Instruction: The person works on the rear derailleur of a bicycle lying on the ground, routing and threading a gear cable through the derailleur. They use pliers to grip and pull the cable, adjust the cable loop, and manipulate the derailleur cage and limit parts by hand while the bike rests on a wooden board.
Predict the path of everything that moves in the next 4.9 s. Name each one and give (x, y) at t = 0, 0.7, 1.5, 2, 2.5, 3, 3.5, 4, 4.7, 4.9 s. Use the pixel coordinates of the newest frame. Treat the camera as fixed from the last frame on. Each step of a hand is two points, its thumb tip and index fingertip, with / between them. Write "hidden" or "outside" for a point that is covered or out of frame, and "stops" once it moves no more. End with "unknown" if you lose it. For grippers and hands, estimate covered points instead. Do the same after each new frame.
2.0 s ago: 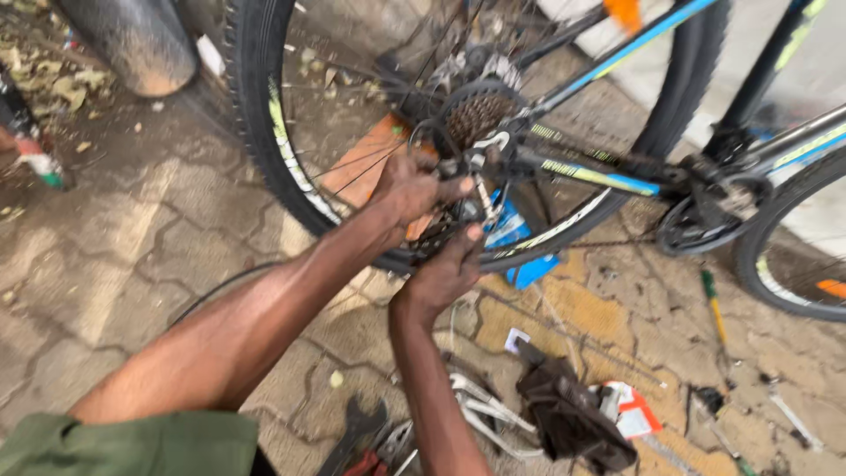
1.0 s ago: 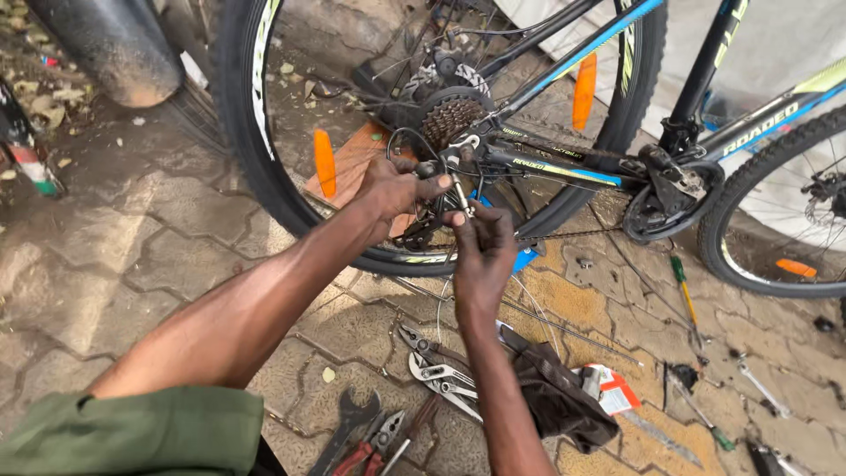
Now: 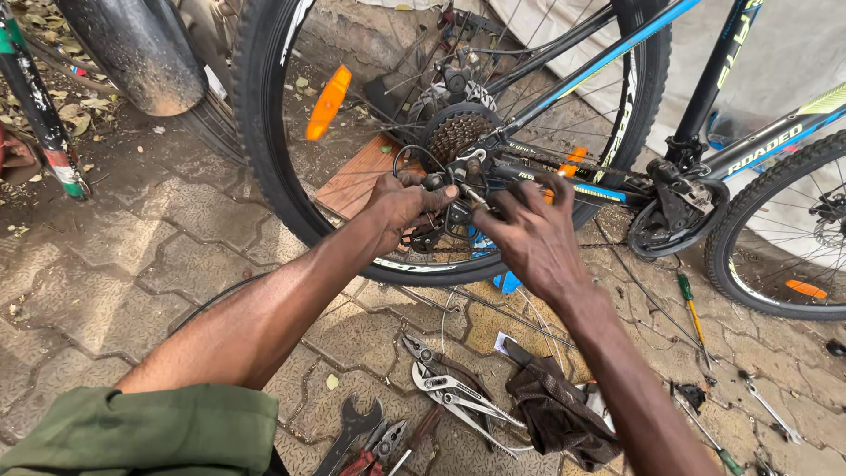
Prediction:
silver T-handle wrench: (477, 198) (470, 208) (471, 212) (472, 206) (495, 207) (500, 201) (497, 198) (504, 200) (495, 203) (494, 204)
L-shaped socket wrench: hidden hidden hidden hidden hidden hidden (565, 248) (557, 218) (545, 171) (544, 168)
left hand: (453, 193)/(430, 185) (454, 197)/(435, 194) (457, 196)/(444, 194) (442, 168)/(357, 164) (472, 225)/(478, 209) (454, 215)/(442, 220) (440, 212)/(469, 200) (456, 217)/(475, 206) (454, 217)/(463, 216) (467, 218)/(471, 196)
right hand: (498, 226)/(478, 217) (500, 202)/(500, 193) (490, 222)/(489, 207) (500, 217)/(496, 195) (535, 230)/(530, 195) (464, 419)/(458, 401) (580, 271)/(563, 240) (603, 171)/(580, 158) (585, 147)/(557, 127) (579, 155)/(586, 118)

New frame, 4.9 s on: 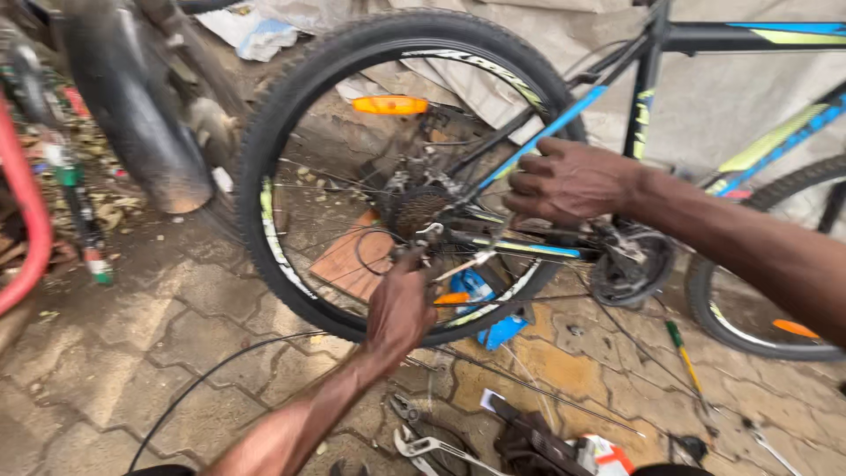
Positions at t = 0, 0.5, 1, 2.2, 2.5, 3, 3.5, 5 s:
silver T-handle wrench: (457, 268) (446, 273) (452, 278) (451, 277) (457, 290) (451, 298) (420, 302) (526, 470)
L-shaped socket wrench: (501, 234) (500, 232) (512, 237) (536, 216) (550, 372) (469, 389) stops
bicycle crank with pedal: (631, 264) (631, 264) (631, 264) (631, 264) (631, 264) (618, 284) (634, 272) (627, 266)
left hand: (434, 282)/(438, 263) (468, 254)/(466, 255) (476, 259)/(465, 258) (426, 275)/(440, 270) (428, 289)/(436, 290) (420, 289)/(433, 289) (412, 303)/(429, 304) (522, 158)/(507, 152)
right hand: (524, 223)/(526, 193) (525, 210)/(519, 191) (533, 217)/(546, 202) (520, 161)/(511, 166) (547, 304)/(551, 322) (595, 272)/(598, 255) (593, 283)/(572, 268) (636, 230)/(659, 207)

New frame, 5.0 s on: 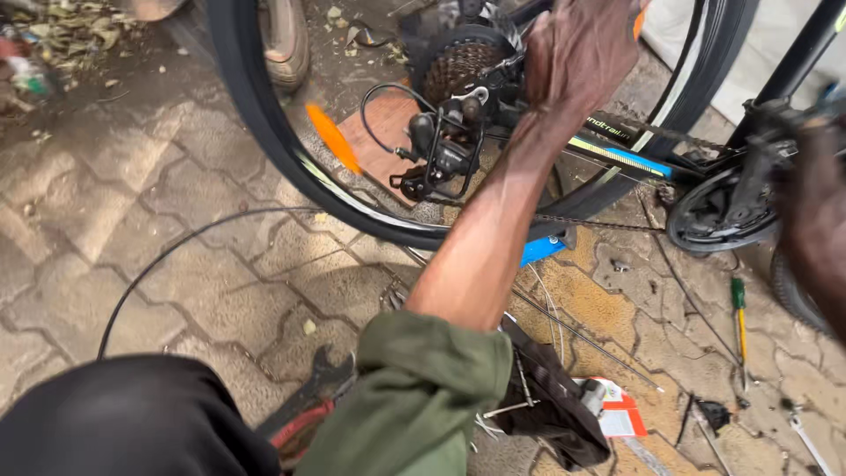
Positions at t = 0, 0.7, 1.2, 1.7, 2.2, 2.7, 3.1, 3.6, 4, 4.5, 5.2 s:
bicycle crank with pedal: (740, 198) (756, 213) (707, 217) (753, 197) (710, 227) stops
bicycle rear wheel: (469, 59) (472, 57) (471, 43) (468, 48) (468, 51) (470, 55) (463, 68) stops
left hand: (644, 2)/outside outside outside outside (699, 16)/outside (695, 41)/outside (597, 52)/outside (399, 164)/(402, 174) (431, 169)/(433, 165) (419, 158)/(417, 159) (414, 141)/(415, 145)
right hand: (780, 148)/(838, 117) (813, 268)/(823, 281) (616, 279)/(636, 287) (794, 199)/(800, 200) (639, 302)/(655, 302) (635, 310)/(662, 300) (644, 306)/(669, 304) (630, 301)/(653, 300) (627, 297)/(657, 288) (625, 284)/(649, 277) (587, 309)/(617, 280)

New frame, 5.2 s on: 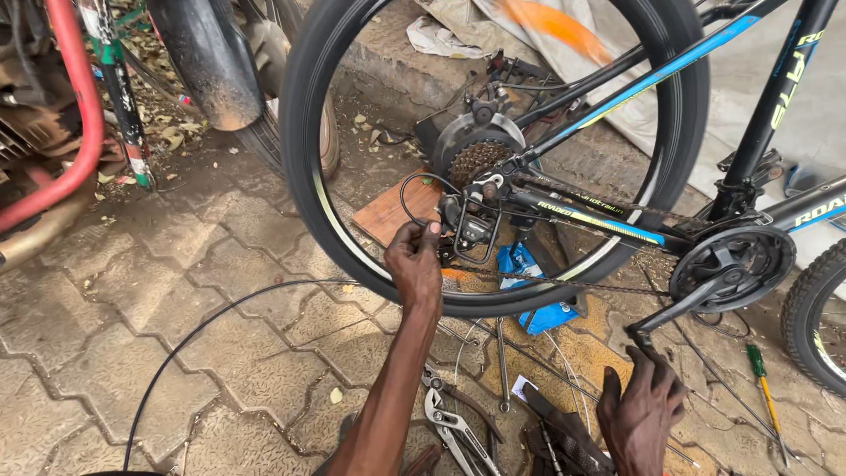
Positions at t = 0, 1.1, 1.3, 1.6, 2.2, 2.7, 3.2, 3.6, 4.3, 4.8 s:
bicycle crank with pedal: (703, 294) (666, 313) stops
thin silver gear cable: (461, 349) (461, 349) (461, 349) (461, 349) (463, 345) (474, 338) (463, 347) (463, 339) (459, 346) (460, 347)
left hand: (436, 222)/(437, 226) (422, 223)/(423, 220) (430, 219)/(427, 219) (434, 225)/(432, 228) (457, 251)/(461, 248) (457, 252)/(460, 247) (456, 268)/(453, 261) (452, 283)/(445, 274) (459, 271)/(451, 269) (464, 280)/(459, 273)
right hand: (606, 377)/(631, 347) (481, 470)/(496, 425) (478, 461)/(493, 427) (474, 461)/(494, 428) (526, 369)/(523, 365) (505, 247)/(502, 227) (497, 247)/(495, 237) (488, 267)/(486, 253) (488, 260)/(490, 250) (491, 302)/(489, 289)

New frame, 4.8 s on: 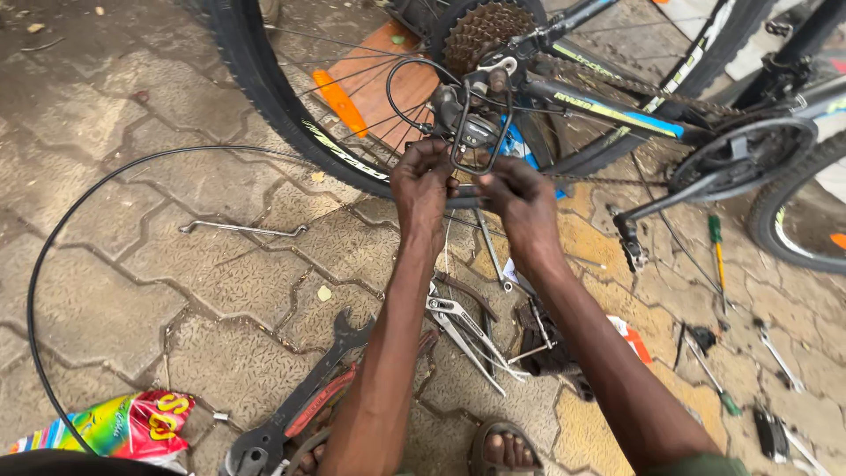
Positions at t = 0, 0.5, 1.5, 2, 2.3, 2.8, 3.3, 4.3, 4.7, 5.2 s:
left hand: (452, 157)/(446, 149) (452, 157)/(453, 148) (451, 155)/(444, 141) (462, 155)/(447, 146) (447, 160)/(441, 154) (452, 156)/(448, 144) (449, 158)/(457, 148) (442, 147)/(433, 147) (443, 152)/(421, 145) (445, 148)/(425, 146)
right hand: (486, 181)/(483, 166) (476, 170)/(478, 157) (471, 169)/(486, 161) (478, 168)/(487, 162) (482, 168)/(488, 162) (481, 165)/(490, 161) (482, 164)/(491, 161) (488, 171)/(487, 156) (478, 180)/(488, 159) (480, 156)/(485, 146)

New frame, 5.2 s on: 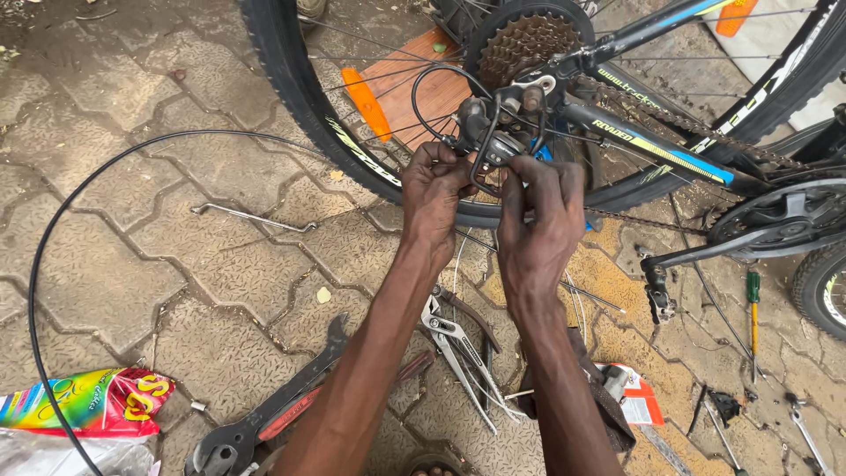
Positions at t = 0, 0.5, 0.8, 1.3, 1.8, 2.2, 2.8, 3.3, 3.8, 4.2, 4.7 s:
brown-handled pliers: (467, 315) (467, 315) (467, 315) (467, 315) (467, 315) (467, 315) (456, 325) (487, 287) (477, 248) (482, 234) (480, 225)
silver groove-joint pliers: (455, 346) (455, 346) (455, 346) (455, 346) (455, 346) (442, 321) (464, 377) (447, 370) stops
thin silver gear cable: (460, 255) (458, 257) (458, 257) (459, 259) (460, 258) (462, 256) (466, 258) (452, 265) (463, 192) (469, 180) (465, 175)
left hand: (472, 163)/(452, 158) (472, 175)/(469, 154) (487, 166)/(483, 153) (483, 160)/(484, 153) (484, 164)/(478, 152) (466, 164)/(470, 148) (463, 149)/(465, 142) (452, 155)/(456, 147) (453, 157)/(457, 148) (454, 159)/(458, 149) (468, 153)/(451, 131)
right hand: (507, 176)/(513, 166) (506, 161)/(503, 150) (497, 158)/(504, 147) (480, 172)/(494, 152) (491, 270)/(491, 267) (423, 334)/(456, 286) (434, 332)/(457, 332) (436, 309)/(442, 293) (434, 264)/(439, 255) (434, 249)/(441, 238) (420, 243)/(426, 263)

